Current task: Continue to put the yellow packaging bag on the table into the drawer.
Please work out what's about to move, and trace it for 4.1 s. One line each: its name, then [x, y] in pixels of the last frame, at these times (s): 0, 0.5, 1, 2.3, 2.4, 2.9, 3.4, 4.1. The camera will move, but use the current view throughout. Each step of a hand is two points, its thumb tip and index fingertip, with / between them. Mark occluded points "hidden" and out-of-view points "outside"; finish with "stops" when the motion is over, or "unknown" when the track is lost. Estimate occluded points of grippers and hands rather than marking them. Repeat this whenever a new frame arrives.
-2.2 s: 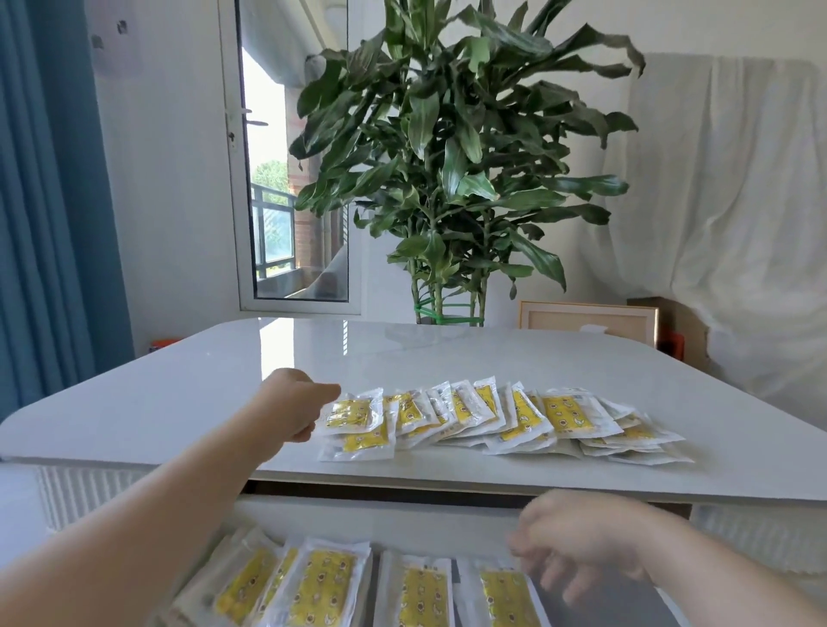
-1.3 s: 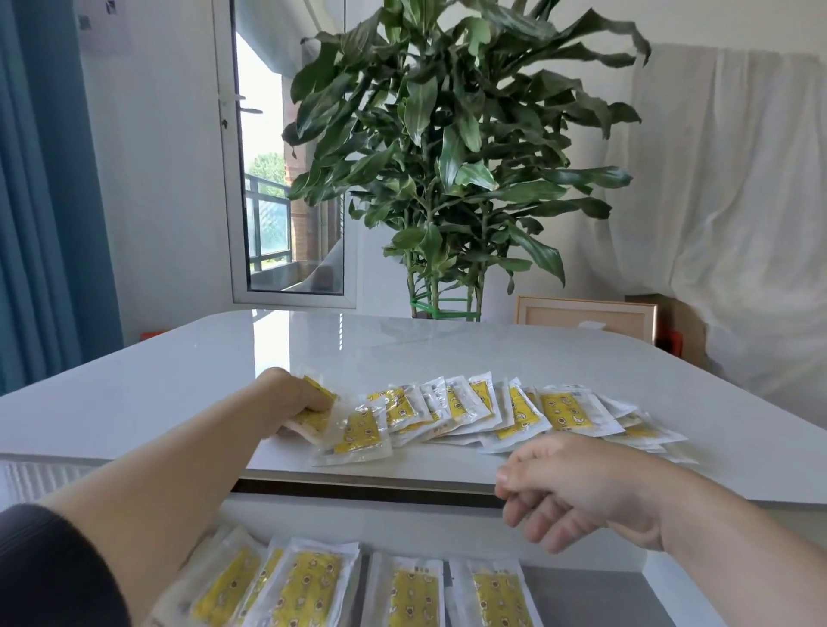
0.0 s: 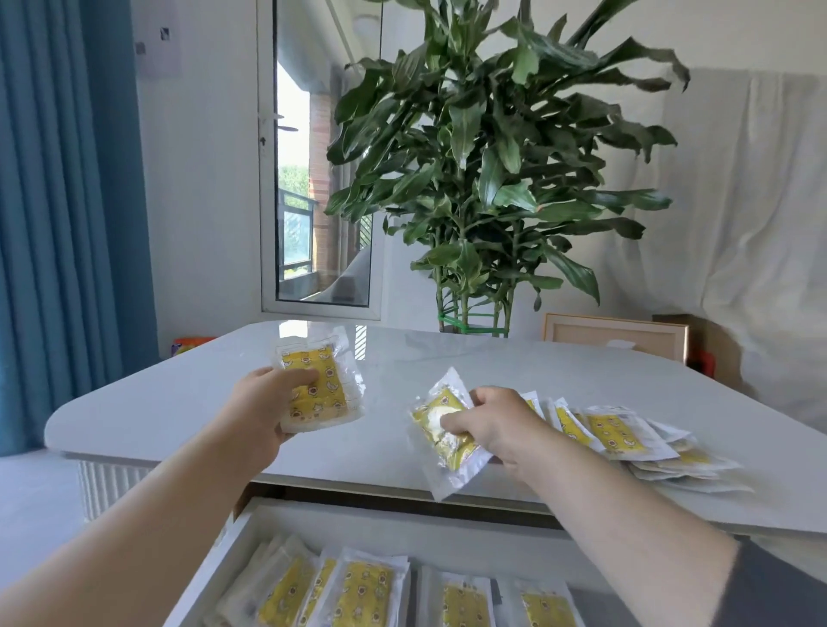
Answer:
yellow packet in clear wrapper: [315, 383] [431, 528] [430, 621] [452, 608] stops
yellow packet in clear wrapper: [447, 430] [595, 527] [621, 578] [547, 621] [547, 625] [537, 616] stops
yellow packet in clear wrapper: [456, 425] [456, 425] [456, 425] [456, 425] [456, 425] [456, 425] [451, 421] [390, 420]
yellow packet in clear wrapper: hidden hidden hidden hidden hidden [472, 436] [472, 436] [455, 432]
left hand: [318, 375]/[310, 366] [433, 514]/[437, 504] [418, 616]/[427, 621] [482, 476]/[461, 501] [478, 468]/[459, 495] [423, 434]/[410, 453] [463, 418]/[427, 419] [412, 430]/[382, 421]
right hand: [438, 429]/[448, 419] [589, 520]/[576, 503] [632, 570]/[625, 569] [571, 612]/[564, 603] [564, 623]/[564, 618] [617, 557]/[582, 526] [560, 428]/[554, 433] [455, 413]/[476, 416]

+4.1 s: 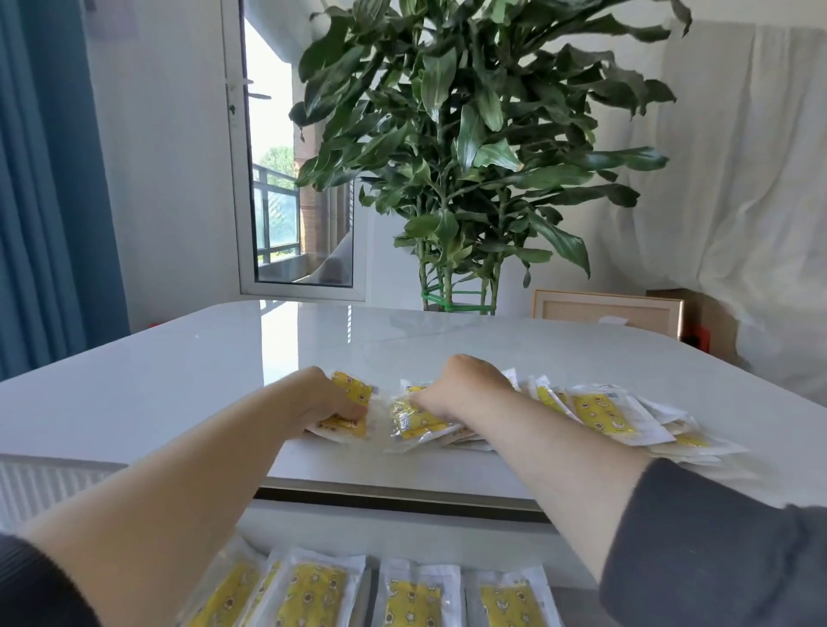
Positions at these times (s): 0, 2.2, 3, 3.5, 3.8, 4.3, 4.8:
yellow packet in clear wrapper: [345, 405] [409, 607] stops
yellow packet in clear wrapper: [419, 416] [584, 570] [518, 625] stops
small bunch of yellow packets: hidden [428, 405] [428, 405] [428, 405] [428, 405] [431, 410] [443, 422]
left hand: [371, 415]/[339, 405] [408, 588]/[386, 598] [378, 497]/[398, 524] [402, 447]/[372, 494] [408, 381]/[395, 395] [467, 394]/[426, 398] [484, 405]/[433, 407]
right hand: [419, 395]/[444, 398] [596, 563]/[581, 560] outside/[538, 622] [554, 559]/[577, 584] [571, 403]/[581, 406] [526, 383]/[535, 390] [490, 404]/[516, 400]

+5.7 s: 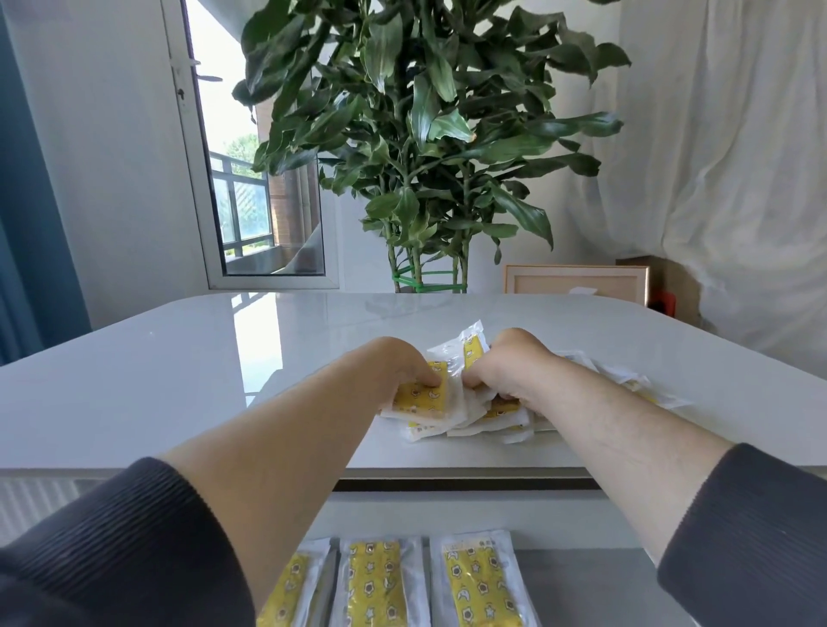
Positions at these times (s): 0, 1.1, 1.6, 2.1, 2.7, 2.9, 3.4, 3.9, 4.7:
small bunch of yellow packets: [423, 392] [344, 513] [351, 609] [356, 568] [342, 592] stops
yellow packet in clear wrapper: [474, 358] [560, 444] [537, 596] [550, 600] [553, 596] [538, 594] [485, 586] stops
left hand: [452, 390]/[419, 393] [352, 505]/[360, 474] [355, 623]/[355, 593] [377, 542]/[329, 526] [353, 532]/[341, 531] [354, 507]/[352, 522] [377, 439]/[388, 460] [355, 422]/[362, 450] [457, 373]/[412, 379]
right hand: [469, 381]/[483, 373] [564, 462]/[556, 448] [558, 589]/[583, 587] [566, 599]/[591, 597] [584, 603]/[571, 594] [566, 587]/[561, 582] [514, 590]/[514, 590] [515, 539]/[534, 558] [568, 456]/[584, 477]

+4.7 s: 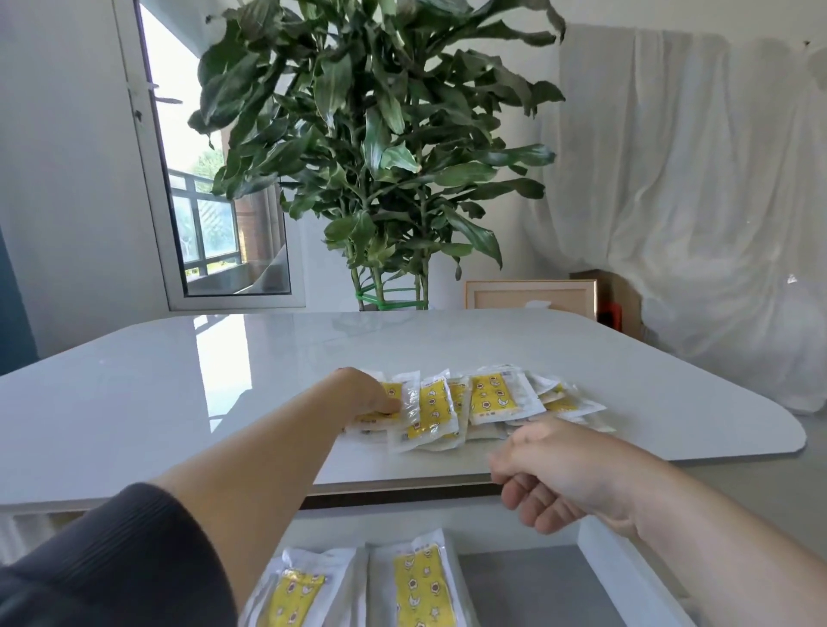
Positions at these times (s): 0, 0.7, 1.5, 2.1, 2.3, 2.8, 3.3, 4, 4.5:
yellow packet in clear wrapper: [382, 401] [320, 381] [236, 405] [264, 579] [258, 617] [285, 605] stops
yellow packet in clear wrapper: [430, 410] [430, 410] [378, 419] [424, 522] [437, 515] [439, 516] [445, 600] [386, 614] [386, 614]
left hand: [403, 391]/[362, 397] [328, 384]/[318, 380] [243, 411]/[238, 409] [257, 592]/[269, 573] outside/[254, 611] [281, 622]/outside [280, 573]/[254, 587] [308, 551]/[282, 578] [348, 397]/[324, 414]
right hand: [487, 463]/[499, 481] [457, 437]/[460, 444] [381, 408]/[405, 408] [435, 500]/[428, 498] [447, 500]/[441, 496] [445, 503]/[438, 498] [471, 594]/[462, 589] [421, 538]/[429, 553] [458, 442]/[460, 458]

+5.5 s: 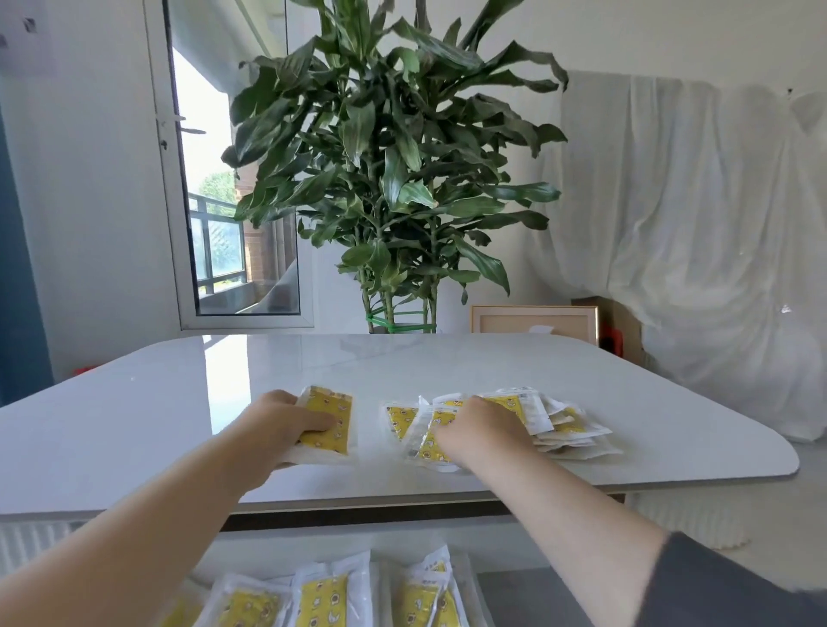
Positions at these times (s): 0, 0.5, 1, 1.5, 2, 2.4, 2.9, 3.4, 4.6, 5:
yellow packet in clear wrapper: [324, 421] [287, 418] [314, 531] [316, 608] [334, 617] stops
yellow packet in clear wrapper: [441, 433] [449, 434] [495, 486] [476, 540] [484, 559] [479, 582] [446, 599] [443, 603] stops
left hand: [334, 423]/[315, 412] [293, 418]/[280, 411] [305, 537]/[313, 521] [295, 621]/[301, 622] [345, 534]/[317, 547] [315, 520]/[314, 449] [307, 520]/[314, 453] [305, 523]/[314, 455] [404, 421]/[390, 423] [407, 432]/[393, 426]
right hand: [441, 422]/[457, 426] [442, 437]/[457, 434] [487, 481]/[478, 476] [472, 543]/[461, 535] [494, 558]/[483, 560] [491, 584]/[481, 583] [449, 601]/[457, 600] [444, 585]/[468, 590] [491, 404]/[526, 406] [504, 414]/[529, 405]

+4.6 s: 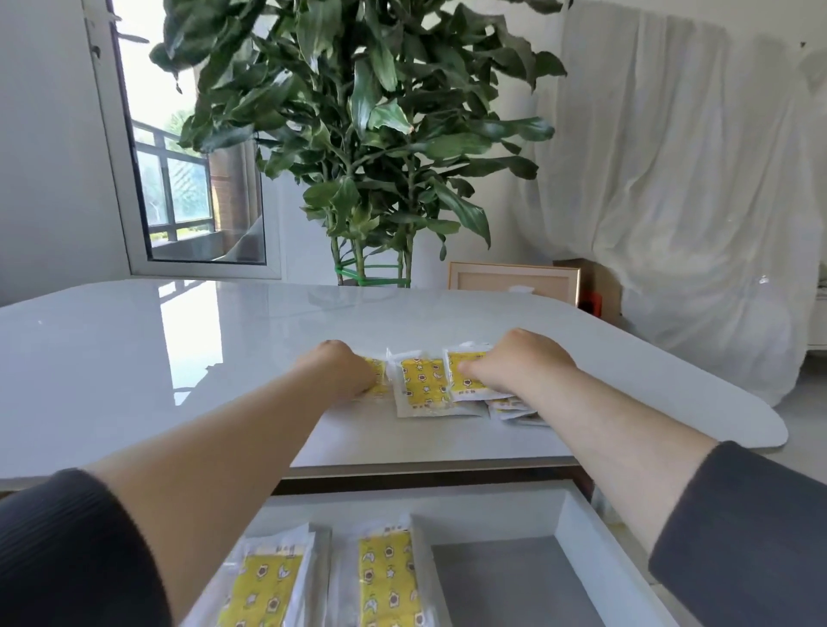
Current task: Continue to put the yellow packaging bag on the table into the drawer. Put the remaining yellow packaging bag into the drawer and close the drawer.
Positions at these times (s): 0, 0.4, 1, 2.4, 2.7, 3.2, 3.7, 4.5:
yellow packet in clear wrapper: [372, 376] [353, 381] [299, 356] [266, 579] stops
yellow packet in clear wrapper: [470, 372] [485, 374] [486, 360] [441, 442] [420, 549] [397, 570] [376, 581] [371, 557]
left hand: [358, 379]/[340, 380] [360, 391]/[343, 384] [292, 360]/[284, 355] [194, 594]/[191, 579] [222, 567]/[192, 586] [230, 540]/[207, 554] [225, 539]/[200, 554] [424, 371]/[397, 379]
right hand: [459, 362]/[499, 365] [473, 374]/[502, 364] [489, 360]/[486, 349] [446, 443]/[430, 427] [434, 549]/[415, 535] [417, 582]/[402, 577] [400, 578]/[407, 577] [541, 360]/[534, 374]

